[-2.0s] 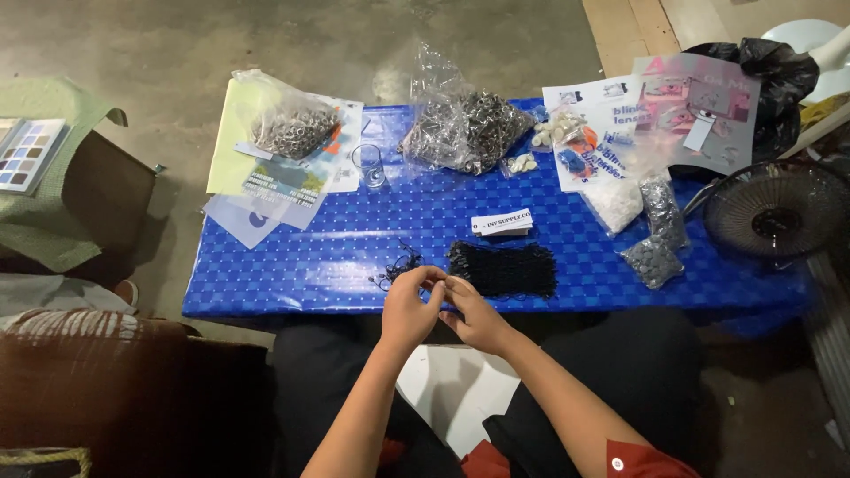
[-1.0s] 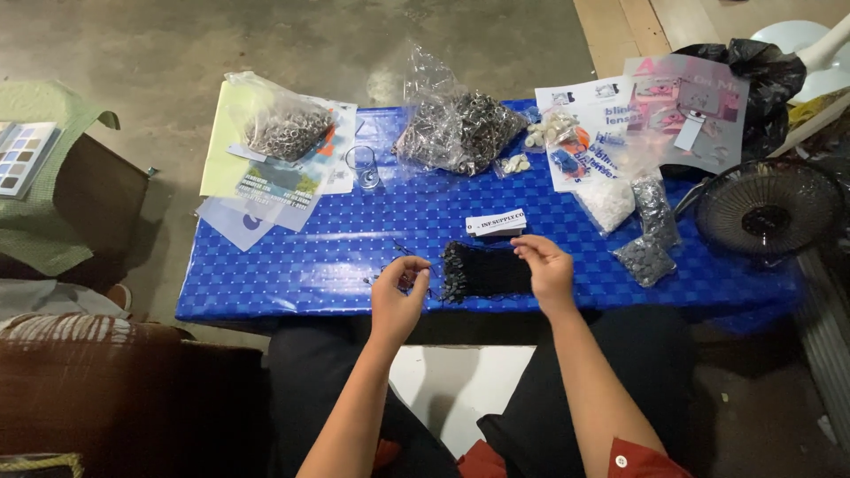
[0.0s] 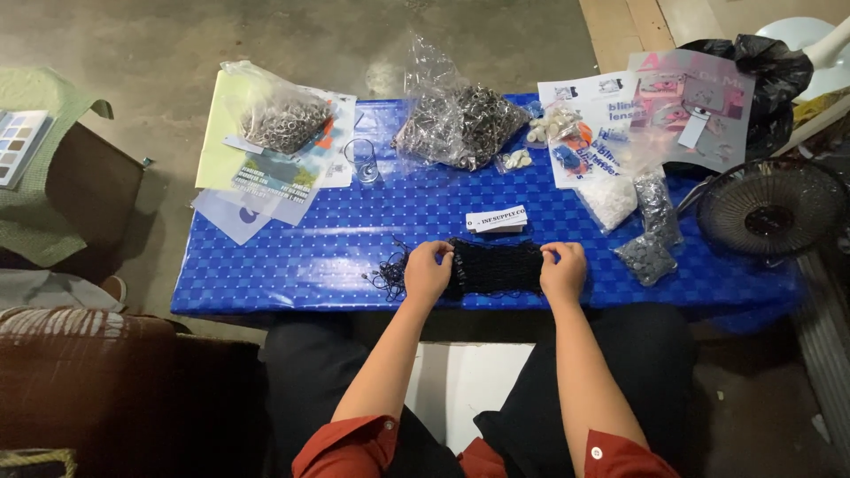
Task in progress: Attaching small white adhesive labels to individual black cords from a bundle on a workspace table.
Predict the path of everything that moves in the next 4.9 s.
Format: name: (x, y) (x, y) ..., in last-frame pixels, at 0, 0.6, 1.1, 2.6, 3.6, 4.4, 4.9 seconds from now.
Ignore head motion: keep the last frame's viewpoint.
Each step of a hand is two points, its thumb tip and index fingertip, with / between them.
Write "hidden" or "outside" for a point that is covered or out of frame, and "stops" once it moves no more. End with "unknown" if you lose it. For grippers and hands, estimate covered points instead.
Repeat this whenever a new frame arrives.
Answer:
black tag cord: hidden hidden hidden (428, 287) (438, 293) (450, 277) (446, 282)
left hand: (451, 256)/(452, 252) (400, 248)/(395, 244) (411, 248)/(408, 246) (419, 284)/(421, 277) (421, 300)/(426, 298) (429, 279)/(431, 275) (436, 279)/(436, 270)
right hand: (546, 254)/(544, 251) (548, 252)/(543, 248) (533, 247)/(520, 247) (440, 323)/(436, 293) (476, 300)/(472, 257) (525, 283)/(524, 248) (518, 281)/(532, 253)

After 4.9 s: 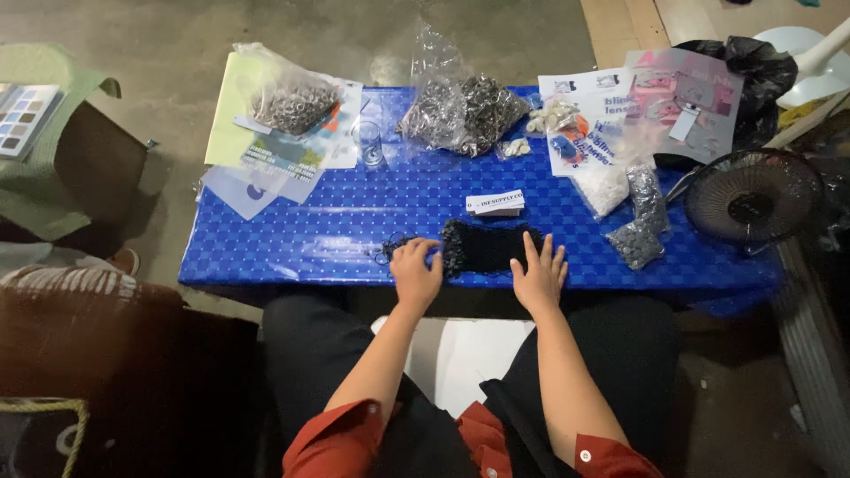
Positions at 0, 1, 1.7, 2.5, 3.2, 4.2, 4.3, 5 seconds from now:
black tag cord: (447, 258) (439, 267) (444, 263) (438, 242) (482, 243) hidden hidden hidden
left hand: (437, 257)/(437, 248) (432, 270)/(435, 269) (442, 262)/(442, 258) (418, 244)/(422, 238) (432, 245)/(435, 241) (431, 264)/(432, 245) (422, 273)/(424, 253) (384, 218)/(391, 209)
right hand: (515, 261)/(529, 234) (512, 259)/(523, 235) (442, 291)/(437, 279) (457, 282)/(456, 248) (529, 245)/(528, 240) (543, 252)/(544, 248) stops

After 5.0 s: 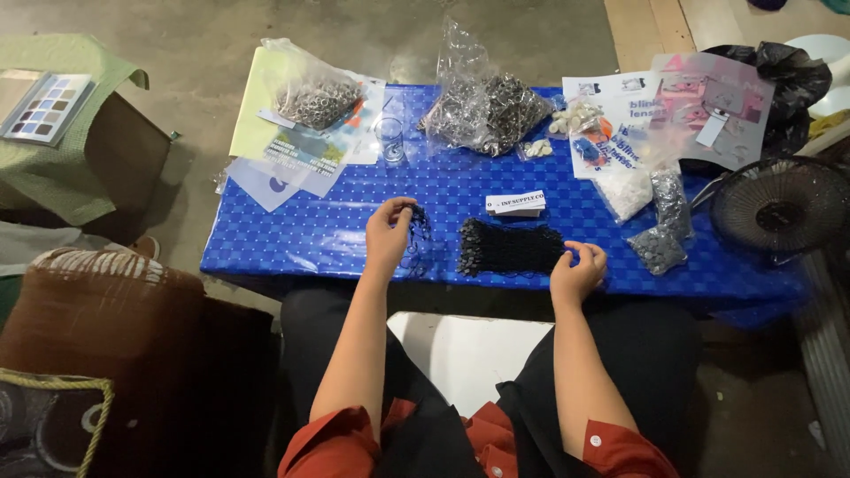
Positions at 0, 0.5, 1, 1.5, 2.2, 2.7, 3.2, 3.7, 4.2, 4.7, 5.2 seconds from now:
tangle of loose black cords: (418, 231) (402, 237) stops
black tag cord: hidden hidden (420, 262) (468, 243) (510, 234) (513, 244) hidden hidden hidden hidden hidden
black tag cord: hidden hidden hidden hidden hidden hidden hidden hidden (414, 217) (483, 231) (487, 253)
left hand: (407, 211)/(414, 202) (390, 216)/(398, 210) (422, 272)/(423, 267) (456, 252)/(460, 244) (464, 240)/(468, 234) (466, 247)/(469, 242) (464, 250)/(465, 242) (419, 254)/(418, 249) (417, 199)/(412, 199) (468, 228)/(469, 221) (457, 245)/(457, 242)
right hand: (566, 255)/(564, 250) (566, 256)/(563, 249) (566, 256)/(563, 249) (510, 261)/(492, 258) (559, 245)/(551, 235) (568, 247)/(573, 241) (562, 258)/(568, 255) (565, 254)/(570, 248) (564, 251)/(564, 244) (501, 252)/(501, 237) (524, 251)/(514, 254)

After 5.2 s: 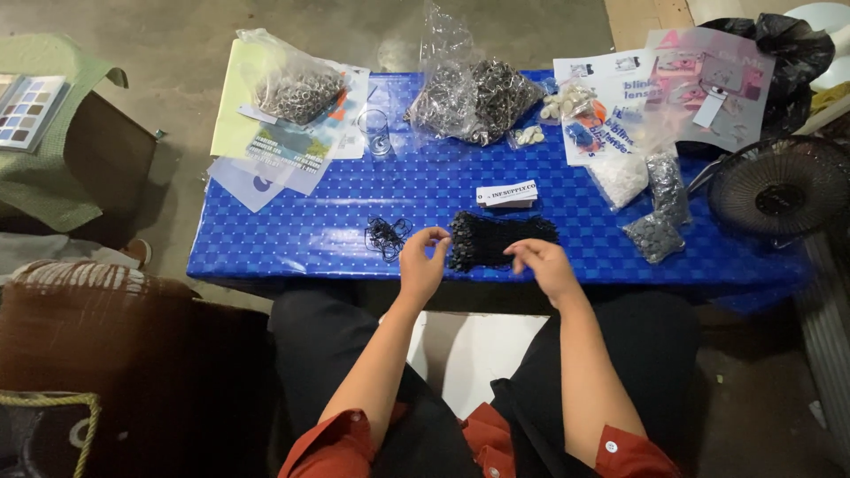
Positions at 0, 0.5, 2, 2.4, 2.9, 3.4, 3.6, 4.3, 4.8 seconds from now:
black tag cord: (478, 247) (506, 244) hidden hidden hidden hidden hidden hidden hidden
black tag cord: hidden hidden (422, 247) (440, 257) (445, 252) (445, 246) (455, 242) (510, 232) (505, 238)
left hand: (447, 240)/(447, 237) (460, 250)/(460, 248) (423, 249)/(424, 244) (446, 270)/(447, 267) (431, 258)/(437, 257) (417, 263)/(424, 265) (414, 253)/(418, 251) (461, 238)/(463, 232) (458, 246)/(461, 240)
right hand: (516, 244)/(506, 247) (554, 245)/(555, 244) (513, 246)/(500, 240) (454, 290)/(445, 276) (466, 280)/(450, 249) (475, 262)/(468, 237) (498, 243)/(493, 238) (559, 238)/(561, 230) (553, 245)/(552, 242)

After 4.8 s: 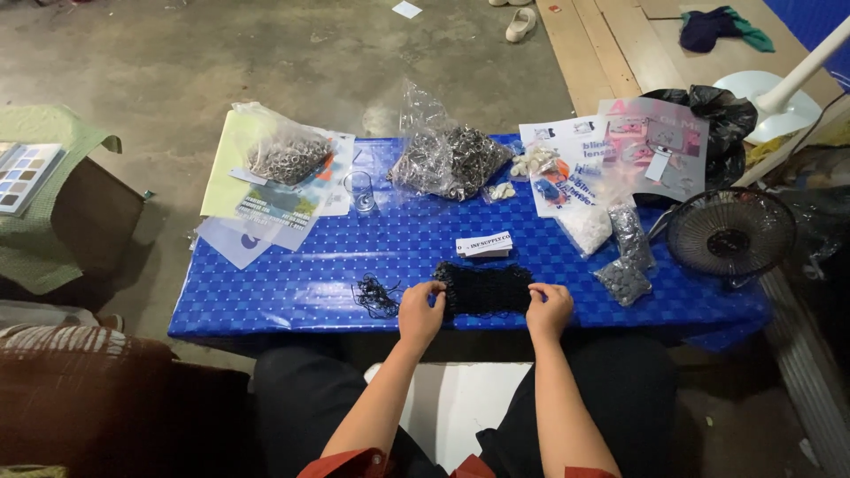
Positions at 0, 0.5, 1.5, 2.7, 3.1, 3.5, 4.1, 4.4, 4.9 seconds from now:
tangle of loose black cords: (377, 296) (377, 296) (377, 296) (397, 296) stops
black tag cord: hidden hidden hidden (418, 291) (432, 298) (447, 298) (447, 305) (442, 300) (476, 287)
left hand: (441, 296)/(444, 290) (437, 293)/(438, 284) (397, 293)/(393, 292) (409, 298)/(410, 295) (391, 307)/(393, 291) (449, 301)/(449, 291) (450, 306)/(452, 302) (424, 294)/(427, 293) (429, 282)/(433, 282)
right hand: (532, 292)/(531, 289) (534, 293)/(532, 288) (522, 291)/(520, 286) (428, 287)/(429, 287) (446, 291)/(448, 289) (449, 298)/(449, 294) (449, 309)/(448, 303) (463, 308)/(459, 304) (528, 297)/(522, 292)

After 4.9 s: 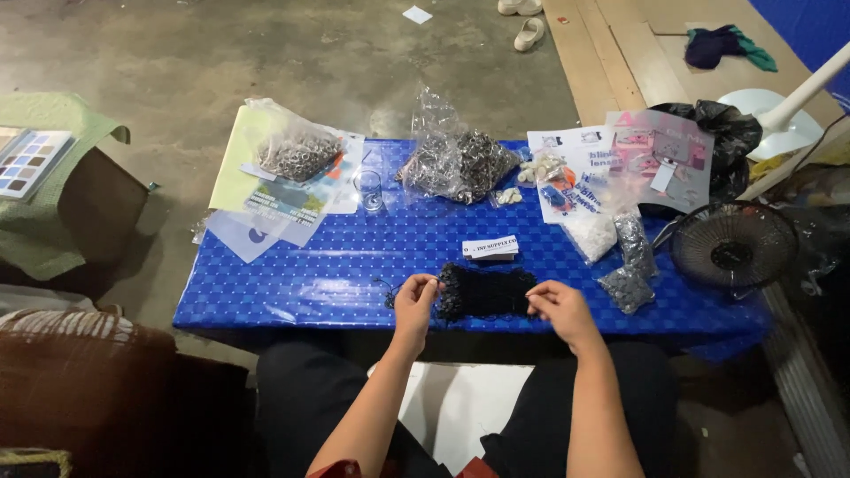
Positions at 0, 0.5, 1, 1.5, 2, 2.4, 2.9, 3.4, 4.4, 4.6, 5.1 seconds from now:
black tag cord: (482, 287) (493, 292) (495, 291) (492, 306) (486, 312) (480, 311) (469, 305) (493, 293) hidden hidden hidden
black tag cord: hidden hidden hidden hidden hidden hidden hidden hidden (375, 292) (371, 286) (461, 297)
left hand: (435, 280)/(439, 280) (446, 294)/(447, 294) (438, 300)/(439, 288) (489, 320)/(480, 295) (471, 318)/(476, 313) (469, 314)/(474, 309) (448, 301)/(448, 298) (451, 298)/(452, 295) (376, 292)/(371, 293) (371, 278)/(368, 282) (457, 301)/(460, 298)
right hand: (532, 299)/(526, 294) (541, 297)/(538, 295) (554, 294)/(557, 287) (501, 291)/(501, 270) (506, 287)/(506, 270) (487, 302)/(481, 281) (489, 306)/(486, 302) (532, 293)/(531, 294) (531, 295)/(528, 290) (528, 293)/(523, 289) (473, 305)/(468, 280)

